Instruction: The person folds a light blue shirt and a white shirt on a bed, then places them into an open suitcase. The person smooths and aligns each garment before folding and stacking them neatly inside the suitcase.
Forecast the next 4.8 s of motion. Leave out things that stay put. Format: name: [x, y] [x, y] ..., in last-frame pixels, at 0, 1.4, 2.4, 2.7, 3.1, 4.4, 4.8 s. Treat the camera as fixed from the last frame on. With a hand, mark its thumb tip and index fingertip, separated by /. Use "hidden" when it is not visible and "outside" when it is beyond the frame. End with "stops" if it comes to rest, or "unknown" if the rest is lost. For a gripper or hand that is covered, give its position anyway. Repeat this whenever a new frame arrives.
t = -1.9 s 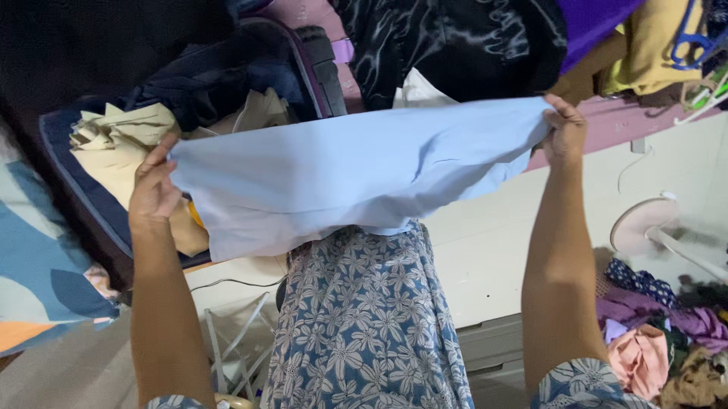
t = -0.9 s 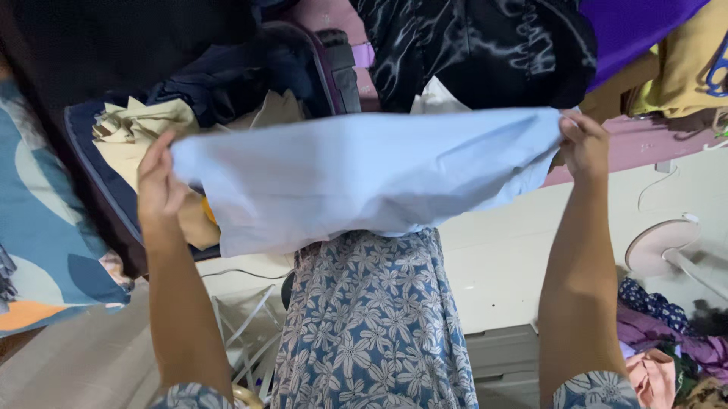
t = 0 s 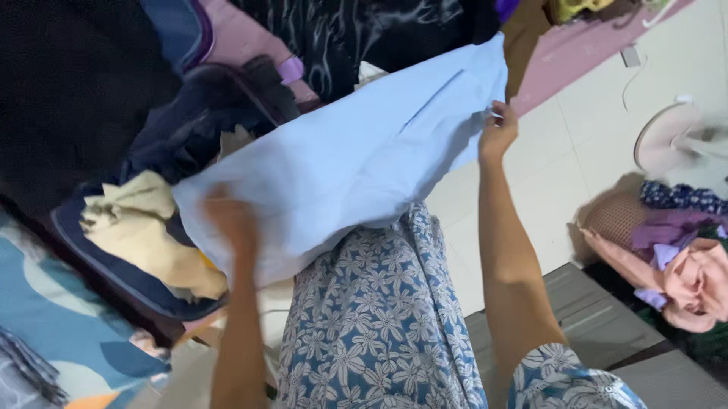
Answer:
light blue shirt: [347, 161] [320, 170] [362, 153] [354, 161] [341, 155] [364, 170] [370, 172]
left hand: [238, 206]/[230, 191] [355, 127]/[345, 106] [340, 215]/[341, 194] [288, 261]/[263, 254] [286, 256]/[289, 248] [292, 330]/[280, 307] [263, 305]/[264, 292]
right hand: [494, 117]/[498, 103] [437, 100]/[438, 94] [465, 186]/[466, 170] [446, 196]/[436, 192] [412, 198]/[399, 196] [435, 213]/[427, 210] [502, 208]/[518, 201]

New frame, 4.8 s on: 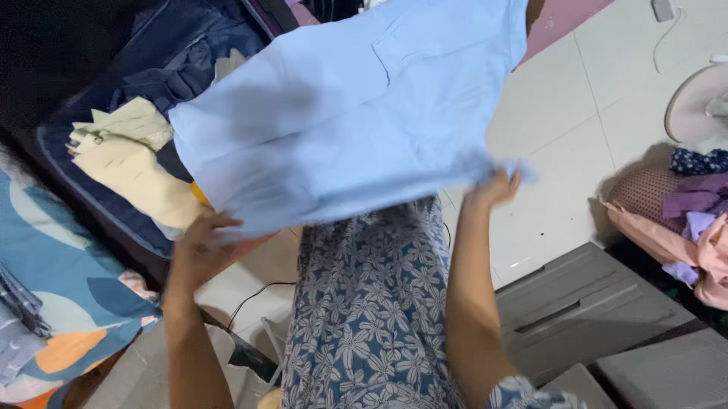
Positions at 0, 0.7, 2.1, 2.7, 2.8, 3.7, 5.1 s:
light blue shirt: [353, 114] [330, 109] [313, 118] [330, 114] [325, 115] [308, 127] [297, 138]
left hand: [234, 243]/[234, 230] [187, 186]/[187, 185] [180, 193]/[165, 193] [193, 165]/[188, 158] [278, 153]/[270, 139] [349, 99]/[346, 84] [332, 86]/[330, 73]
right hand: [501, 164]/[520, 157] [492, 94]/[489, 76] [451, 61]/[474, 49] [471, 50]/[472, 51] [475, 63]/[473, 61] [461, 124]/[476, 117] [460, 124]/[466, 118]

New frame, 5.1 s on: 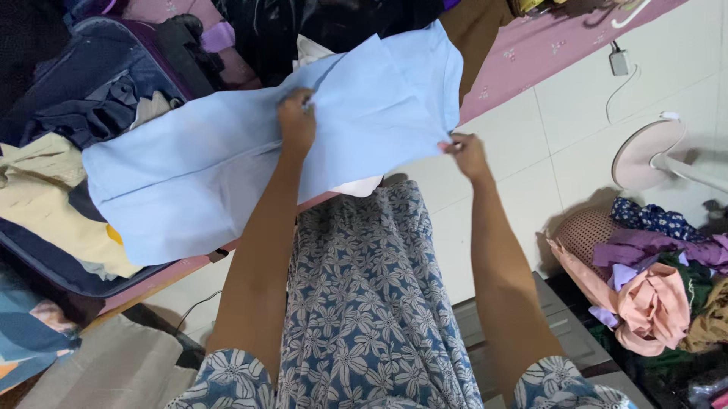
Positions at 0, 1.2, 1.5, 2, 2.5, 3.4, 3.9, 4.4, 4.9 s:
light blue shirt: [275, 153] [281, 140] [282, 136] [280, 140] [278, 141] [293, 121] [303, 119] [339, 118] [321, 123]
left hand: [314, 103]/[312, 90] [355, 166]/[364, 161] [347, 174]/[348, 165] [338, 151]/[337, 141] [337, 158]/[324, 123] [331, 179]/[312, 137] [322, 150]/[335, 136] [170, 161]/[145, 160] [174, 204]/[171, 179]
right hand: [439, 147]/[445, 142] [431, 67]/[392, 113] [405, 114]/[405, 108] [416, 139]/[409, 117] [413, 145]/[407, 85] [337, 140]/[323, 114] [340, 170]/[351, 138] [220, 178]/[257, 148] [213, 178]/[240, 140]

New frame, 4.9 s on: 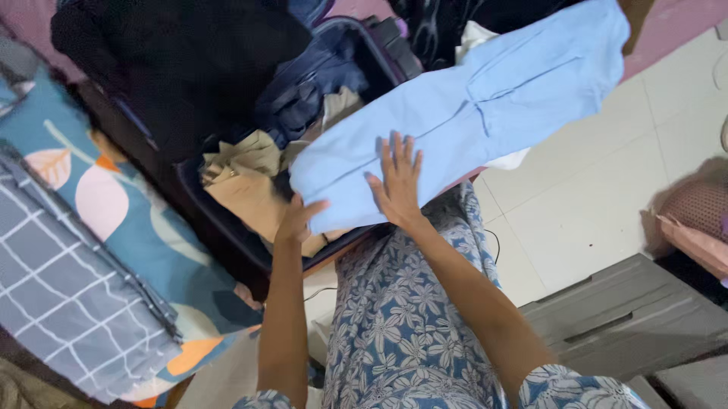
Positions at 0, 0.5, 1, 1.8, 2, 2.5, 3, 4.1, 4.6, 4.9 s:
light blue shirt: [457, 116] [502, 110] [471, 128] [469, 111] [478, 106] [495, 109] [478, 118] [665, 106] [471, 100] [492, 95]
left hand: [328, 203]/[321, 183] [451, 218]/[434, 174] [433, 88]/[436, 108] [380, 123]/[370, 109] [392, 110]/[385, 99] [451, 75]/[460, 63] [417, 94]/[418, 77] [628, 56]/outside [385, 133]/[388, 99] [403, 147]/[402, 132]
right hand: [369, 175]/[387, 140] [504, 204]/[455, 151] [480, 186]/[464, 159] [545, 148]/[568, 144] [445, 188]/[447, 191] [455, 182]/[454, 176] [424, 195]/[427, 194] [702, 204]/[703, 195] [447, 185]/[453, 190] [426, 175]/[464, 137]

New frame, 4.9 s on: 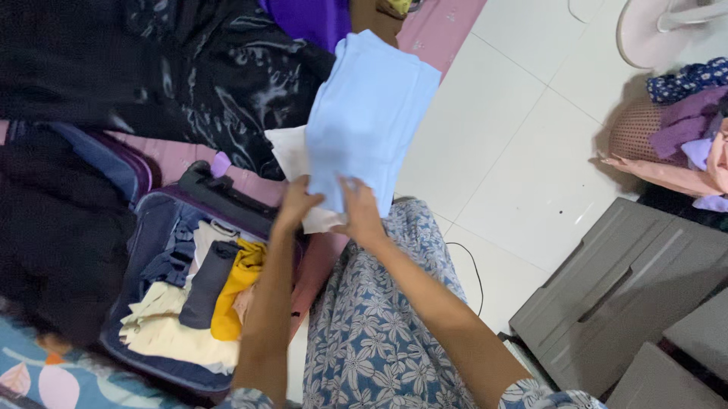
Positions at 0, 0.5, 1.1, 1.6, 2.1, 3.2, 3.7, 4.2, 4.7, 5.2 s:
light blue shirt: [366, 123] [410, 107] [458, 127] [361, 145] [357, 142] [347, 148] [350, 145] [354, 144] [343, 147] [354, 146]
left hand: [321, 198]/[316, 185] [406, 197]/[382, 161] [369, 111]/[380, 97] [298, 209]/[308, 206] [347, 203]/[337, 194] [354, 198]/[348, 192] [347, 199]/[339, 195] [348, 198]/[343, 198] [321, 175]/[298, 164] [320, 190]/[297, 174]
right hand: [336, 223]/[348, 177] [437, 164]/[457, 107] [585, 109]/[582, 93] [385, 241]/[382, 222] [371, 119]/[372, 108] [374, 136]/[369, 133] [365, 124]/[379, 115] [370, 114]/[384, 108] [352, 72]/[357, 50] [351, 99]/[367, 63]

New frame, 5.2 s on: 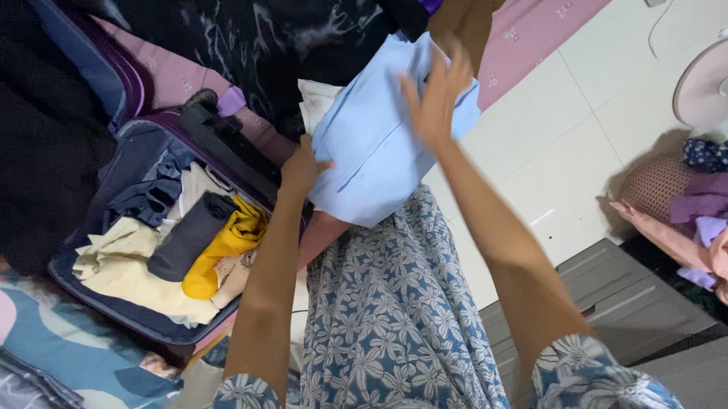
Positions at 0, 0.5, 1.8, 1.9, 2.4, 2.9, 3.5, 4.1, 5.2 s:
light blue shirt: [384, 131] [401, 123] [390, 115] [392, 112] [389, 116] [394, 111] [397, 108] [389, 119] [395, 112]
left hand: [331, 165]/[310, 139] [321, 157]/[322, 136] [349, 110]/[349, 107] [350, 105]/[350, 97] [356, 108]/[349, 87] [358, 105]/[355, 92] [358, 100]/[351, 94] [342, 130]/[327, 117] [380, 165]/[385, 135]
right hand: [404, 82]/[434, 51] [349, 208]/[354, 187] [413, 101]/[413, 89] [428, 87]/[428, 79] [394, 233]/[395, 229] [422, 226]/[422, 223] [430, 161]/[434, 156] [426, 155]/[435, 129] [401, 169]/[395, 144]

